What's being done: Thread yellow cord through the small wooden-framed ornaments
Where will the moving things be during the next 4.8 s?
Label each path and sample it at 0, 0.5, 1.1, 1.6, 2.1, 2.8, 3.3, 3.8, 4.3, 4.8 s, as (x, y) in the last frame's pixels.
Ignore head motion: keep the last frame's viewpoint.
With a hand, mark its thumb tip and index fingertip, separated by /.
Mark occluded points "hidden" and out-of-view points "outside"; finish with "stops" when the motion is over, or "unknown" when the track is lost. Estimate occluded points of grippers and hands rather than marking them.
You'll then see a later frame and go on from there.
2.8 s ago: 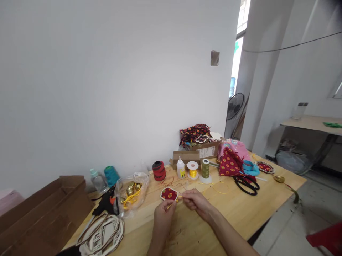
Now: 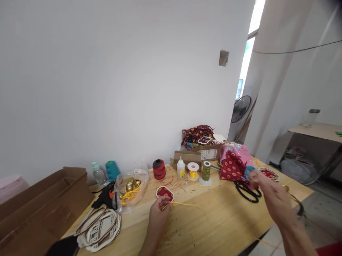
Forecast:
length of yellow cord: (184, 205) (180, 214) (174, 205) (174, 199) (174, 199) (169, 192) (168, 191) (171, 194) (170, 196) (169, 195)
left hand: (172, 203)/(170, 198) (172, 205)/(173, 203) (173, 207)/(177, 206) (174, 202)/(176, 201) (173, 201)/(176, 200) (169, 198)/(172, 195) (169, 197)/(167, 195) (173, 199)/(173, 198) (168, 197)/(171, 198) (166, 197)/(167, 198)

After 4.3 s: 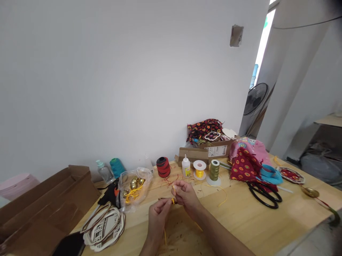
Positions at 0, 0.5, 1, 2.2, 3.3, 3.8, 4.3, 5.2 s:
left hand: (172, 200)/(175, 200) (168, 199)/(171, 200) (172, 201)/(173, 199) (173, 203)/(174, 199) (175, 203)/(177, 200) (175, 205)/(176, 205) (172, 203)/(172, 209) (172, 201)/(176, 199)

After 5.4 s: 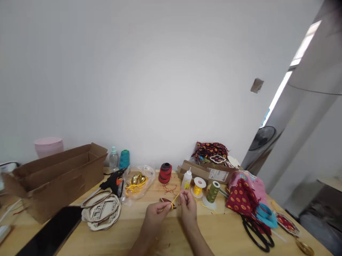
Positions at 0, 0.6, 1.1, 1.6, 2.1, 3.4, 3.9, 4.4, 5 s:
small wooden-framed red fabric ornament: (167, 203) (171, 201) (172, 194) (174, 195) (174, 196) (174, 197) (174, 202) stops
length of yellow cord: (173, 202) (190, 225) (177, 205) (176, 206) (178, 207) (175, 210) (181, 223) (193, 246) (184, 215)
left hand: (172, 204)/(175, 204) (176, 216)/(177, 220) (179, 208)/(182, 209) (178, 206)/(178, 206) (178, 208)/(178, 206) (179, 210)/(179, 205) (178, 211)/(178, 206) (179, 211)/(178, 206) (181, 216)/(181, 215)
right hand: (181, 193)/(180, 196) (191, 221)/(187, 228) (178, 208)/(175, 200) (179, 208)/(177, 207) (181, 210)/(177, 208) (180, 210)/(177, 212) (188, 229)/(189, 239) (261, 252)/(248, 240) (191, 215)/(186, 218)

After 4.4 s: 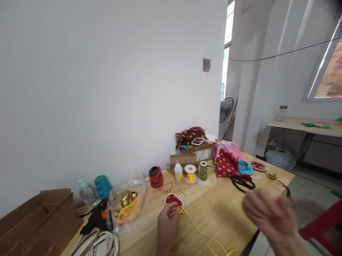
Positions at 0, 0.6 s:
length of yellow cord: (200, 232) (186, 209)
left hand: (179, 208)/(178, 204) (183, 211)/(184, 210)
right hand: (248, 203)/(238, 199) (192, 204)/(188, 210)

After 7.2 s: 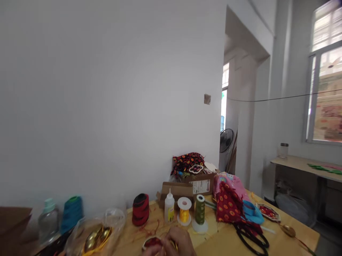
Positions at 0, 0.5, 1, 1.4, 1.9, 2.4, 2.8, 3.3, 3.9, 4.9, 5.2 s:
small wooden-framed red fabric ornament: (152, 244) (155, 242) (156, 243) (155, 242) (156, 244) (156, 245) (157, 244) (156, 243) (159, 246) (157, 247) (154, 244)
length of yellow cord: (175, 246) (165, 246) (167, 244) (166, 245) (167, 253) (169, 244) (169, 246) (169, 243) (171, 250) stops
right hand: (163, 237)/(163, 245) (167, 233)/(168, 247) (169, 231)/(171, 245) (168, 233)/(169, 245) (168, 239)/(168, 248) (173, 229)/(174, 241) (172, 230)/(173, 242) (174, 227)/(175, 241) (171, 231)/(172, 243) (171, 230)/(172, 241) (164, 245)/(161, 246)

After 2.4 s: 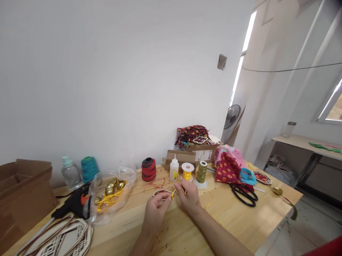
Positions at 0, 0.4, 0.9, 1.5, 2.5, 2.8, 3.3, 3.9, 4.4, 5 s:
length of yellow cord: (173, 194) (173, 195) (173, 193) (175, 198) (173, 197) (175, 197) (172, 201) (171, 201) (172, 201) (170, 200)
left hand: (173, 197)/(174, 196) (172, 196)/(174, 195) (173, 196)/(174, 194) (176, 201)/(175, 200) (176, 200)/(175, 200) (173, 198)/(175, 196) (174, 199)/(174, 201) (173, 200)/(171, 202) stops
right hand: (177, 184)/(177, 192) (176, 185)/(176, 193) (178, 183)/(178, 192) (175, 186)/(175, 193) (175, 185)/(176, 192) (170, 194)/(166, 195) (169, 192)/(173, 199) stops

